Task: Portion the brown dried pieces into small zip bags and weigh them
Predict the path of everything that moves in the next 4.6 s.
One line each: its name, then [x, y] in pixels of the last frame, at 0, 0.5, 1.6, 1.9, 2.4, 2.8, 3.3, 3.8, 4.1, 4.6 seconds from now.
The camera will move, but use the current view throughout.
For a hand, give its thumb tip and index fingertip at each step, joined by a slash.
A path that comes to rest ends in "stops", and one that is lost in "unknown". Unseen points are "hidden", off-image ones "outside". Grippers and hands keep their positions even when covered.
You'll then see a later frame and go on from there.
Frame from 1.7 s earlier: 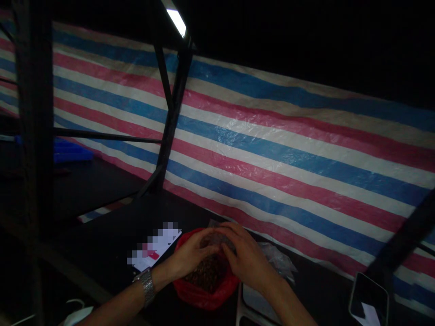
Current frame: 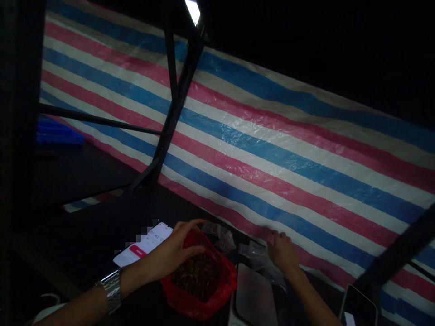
small clear zip bag: [226, 240] hidden [224, 249] [206, 258] [225, 246] [214, 252] [215, 249] [257, 229] [247, 245] hidden
left hand: [203, 246]/[204, 222] [204, 244]/[207, 229] [223, 235]/[214, 241] [214, 224]/[214, 245] [218, 249]/[221, 232] [214, 263]/[222, 240] [215, 267]/[221, 245] [210, 251]/[213, 222] [207, 234]/[208, 219] [211, 232]/[211, 230]

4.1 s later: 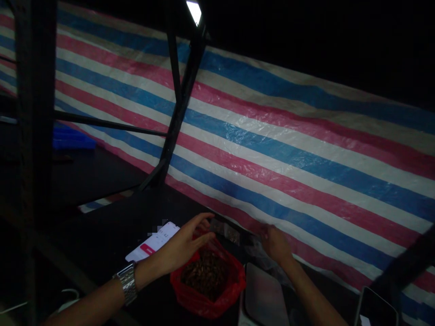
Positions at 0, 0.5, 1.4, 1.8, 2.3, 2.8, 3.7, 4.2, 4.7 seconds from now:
small clear zip bag: hidden hidden [226, 241] [215, 236] [222, 239] [242, 227] hidden hidden hidden
small clear zip bag: hidden hidden hidden hidden hidden hidden [220, 226] [232, 239] [232, 239]
left hand: [214, 233]/[215, 218] [219, 231]/[218, 229] [228, 232]/[217, 252] [224, 228]/[225, 230] [228, 254]/[234, 233] [225, 258]/[230, 229] [209, 231]/[207, 243] [235, 238]/[228, 247] [236, 238]/[229, 243]

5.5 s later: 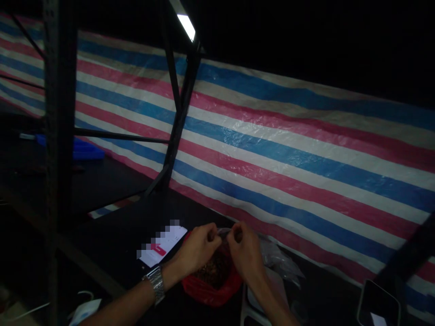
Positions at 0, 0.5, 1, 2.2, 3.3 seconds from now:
red plastic bag of brown dried pieces: [212, 275] [212, 275] [212, 275] [212, 275] [217, 253]
left hand: [226, 234]/[218, 241] [225, 221]/[226, 231] [230, 247]/[233, 231] [227, 240]/[231, 232] [199, 230]/[206, 225]
right hand: [229, 233]/[226, 234] [229, 255]/[221, 251] [234, 235]/[224, 231] [243, 227]/[234, 225] [249, 242]/[235, 236]

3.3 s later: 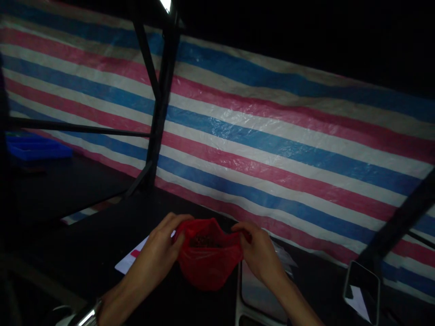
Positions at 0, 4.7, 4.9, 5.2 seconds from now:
small clear plastic scoop cup: hidden [286, 267] [264, 246] [247, 245]
right hand: [241, 238]/[226, 233] [291, 286]/[288, 278] [262, 267]/[259, 254] [219, 267]/[214, 260]

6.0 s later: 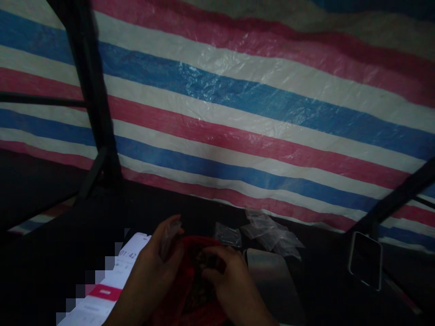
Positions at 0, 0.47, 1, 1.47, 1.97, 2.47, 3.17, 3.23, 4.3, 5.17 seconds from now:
small clear zip bag: [170, 237] [197, 245] [213, 253] [209, 251] [193, 286] outside outside [170, 323] [195, 272] [167, 290]
small clear plastic scoop cup: [206, 263] [229, 241] [227, 247] [220, 244] hidden hidden [205, 270] [204, 268] [206, 260] [210, 250]
left hand: [183, 239]/[179, 218] [194, 253]/[202, 224] [215, 263]/[219, 239] [210, 256]/[210, 231] unknown
right hand: [208, 273]/[199, 253] [229, 250]/[225, 232] [235, 262]/[212, 239] [236, 253]/[216, 231] [228, 270]/[209, 267] [224, 274]/[200, 267] [205, 276]/[192, 265] [207, 273]/[194, 261] [217, 266]/[194, 253] [221, 249]/[205, 241]

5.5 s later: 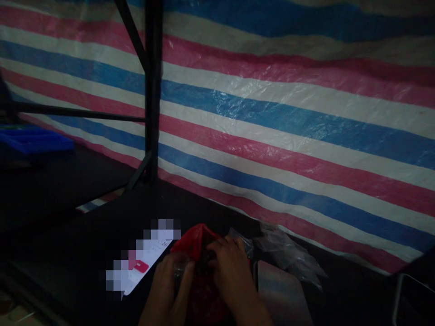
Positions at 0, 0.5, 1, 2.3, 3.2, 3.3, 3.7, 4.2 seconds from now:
small clear zip bag: [179, 271] [197, 266] [213, 263] [183, 268] [176, 282] [179, 284] [190, 270] [182, 269]
small clear plastic scoop cup: [211, 257] [222, 252] [224, 255] [219, 258] [206, 263] [209, 260] [223, 259] [216, 262]
left hand: [186, 263]/[188, 258] [200, 268]/[197, 246] [214, 268]/[214, 244] [190, 258]/[184, 246] [192, 273]/[181, 255] [194, 269]/[183, 256] [207, 256]/[198, 253] [202, 257]/[188, 253]
right hand: [217, 258]/[204, 249] [225, 255]/[216, 243] [232, 267]/[214, 249] [235, 267]/[214, 249] [219, 276]/[204, 255] [221, 272]/[209, 250] [233, 270]/[218, 249] [229, 276]/[210, 253]

